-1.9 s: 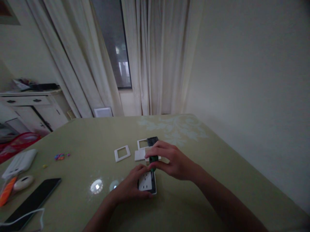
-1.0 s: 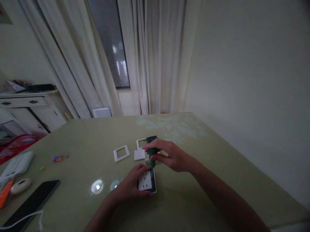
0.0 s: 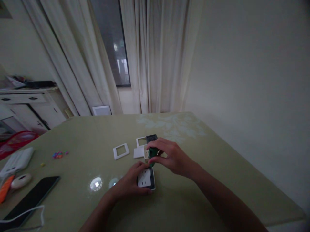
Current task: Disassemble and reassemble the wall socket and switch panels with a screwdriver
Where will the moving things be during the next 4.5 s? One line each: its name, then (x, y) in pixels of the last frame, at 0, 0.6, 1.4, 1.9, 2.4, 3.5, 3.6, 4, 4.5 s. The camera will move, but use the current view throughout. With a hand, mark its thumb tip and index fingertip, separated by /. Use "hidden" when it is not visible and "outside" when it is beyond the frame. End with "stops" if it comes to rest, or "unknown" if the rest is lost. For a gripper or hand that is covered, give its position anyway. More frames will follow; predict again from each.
green-handled screwdriver: (152, 159) (161, 145) (175, 148) (182, 154) (182, 151) (181, 154) (181, 154) (190, 149) (204, 145)
wall socket with back box: (146, 179) (146, 174) (148, 179) (147, 180) (147, 180) (148, 179) (148, 179) (167, 173) (198, 156)
white socket cover frame: (121, 151) (121, 151) (121, 151) (121, 151) (142, 167) (149, 177) (149, 178) (168, 172) (200, 154)
left hand: (150, 193)/(151, 166) (144, 187)/(147, 159) (148, 198)/(151, 168) (123, 155)/(124, 146) (140, 178)/(143, 156) (145, 193)/(154, 168) (144, 195)/(153, 168) (165, 189)/(166, 164) (201, 172)/(197, 148)
right hand: (147, 162)/(146, 151) (160, 144)/(160, 128) (181, 144)/(184, 131) (190, 144)/(192, 139) (190, 143)/(192, 139) (189, 145)/(190, 141) (189, 145)/(190, 141) (201, 141)/(202, 138) (218, 140)/(219, 140)

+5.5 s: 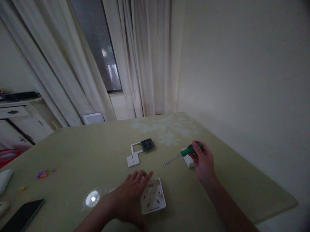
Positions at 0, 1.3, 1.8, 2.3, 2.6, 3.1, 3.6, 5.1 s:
green-handled screwdriver: (184, 153) (183, 153) (184, 154) (184, 153) (184, 154) (183, 155) (183, 155) (177, 159)
dark switch module: (148, 144) (152, 192) (155, 193) (155, 194) stops
left hand: (144, 226)/(153, 172) (152, 208)/(155, 179) (158, 210)/(157, 179) (157, 210)/(156, 181) (156, 210)/(157, 181) (156, 211)/(155, 180) (134, 151)/(135, 146) (143, 186)/(143, 188)
right hand: (194, 143)/(194, 142) (195, 143)/(195, 144) (195, 143)/(195, 144) (194, 143)/(195, 144) (194, 143)/(194, 144) (193, 143)/(194, 144) (192, 144)/(193, 144) (185, 147)/(187, 146)

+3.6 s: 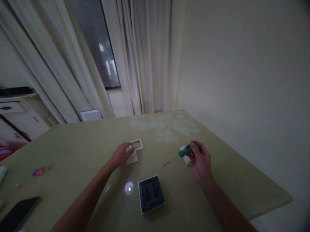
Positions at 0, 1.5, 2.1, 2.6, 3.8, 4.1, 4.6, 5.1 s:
green-handled screwdriver: (181, 153) (176, 157) (176, 157) (176, 158) (160, 165) (139, 172) (139, 174) (139, 176)
left hand: (132, 149)/(133, 145) (140, 185)/(141, 187) (143, 190)/(145, 195) (142, 190)/(145, 198) (143, 193)/(146, 183) (148, 213)/(148, 180) (145, 212)/(146, 179) (144, 210)/(147, 181)
right hand: (191, 143)/(192, 143) (184, 145)/(186, 145) (184, 146)/(186, 145) (182, 146)/(185, 145) (162, 153)/(166, 142) (133, 172)/(130, 154) (133, 175)/(129, 157) (137, 178)/(127, 163)

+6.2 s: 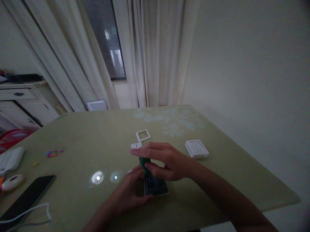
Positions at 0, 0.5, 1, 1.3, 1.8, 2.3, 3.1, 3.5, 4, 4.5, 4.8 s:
right hand: (146, 168)/(131, 155) (145, 166)/(131, 151) (143, 168)/(134, 155) (143, 173)/(134, 155) (141, 172)/(132, 156) (142, 170)/(128, 162) (139, 177)/(130, 160) (142, 171)/(129, 159) (143, 168)/(129, 152) (151, 171)/(130, 154) (139, 182)/(134, 173)

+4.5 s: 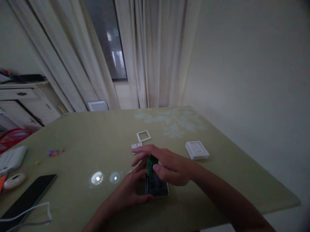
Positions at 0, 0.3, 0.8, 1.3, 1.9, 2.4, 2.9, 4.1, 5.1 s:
green-handled screwdriver: (151, 168) (150, 170) (146, 162) (140, 169) (145, 169) (146, 167) (144, 164) (146, 165) (148, 164)
right hand: (152, 170)/(132, 153) (140, 181)/(135, 172) (139, 168)/(137, 155) (136, 176)/(124, 165) (144, 178)/(133, 163) (149, 169)/(132, 153) (142, 174)/(135, 153) (142, 170)/(132, 162) (152, 166)/(134, 149)

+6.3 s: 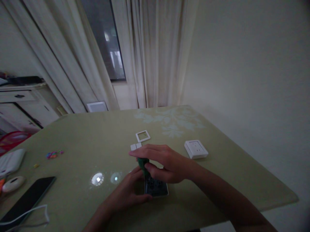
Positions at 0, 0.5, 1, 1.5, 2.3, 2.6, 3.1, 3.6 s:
right hand: (147, 166)/(128, 156) (140, 181)/(135, 165) (142, 169)/(130, 152) (146, 163)/(132, 149) (139, 178)/(132, 165) (141, 171)/(130, 159) (142, 171)/(128, 154) (137, 179)/(134, 157)

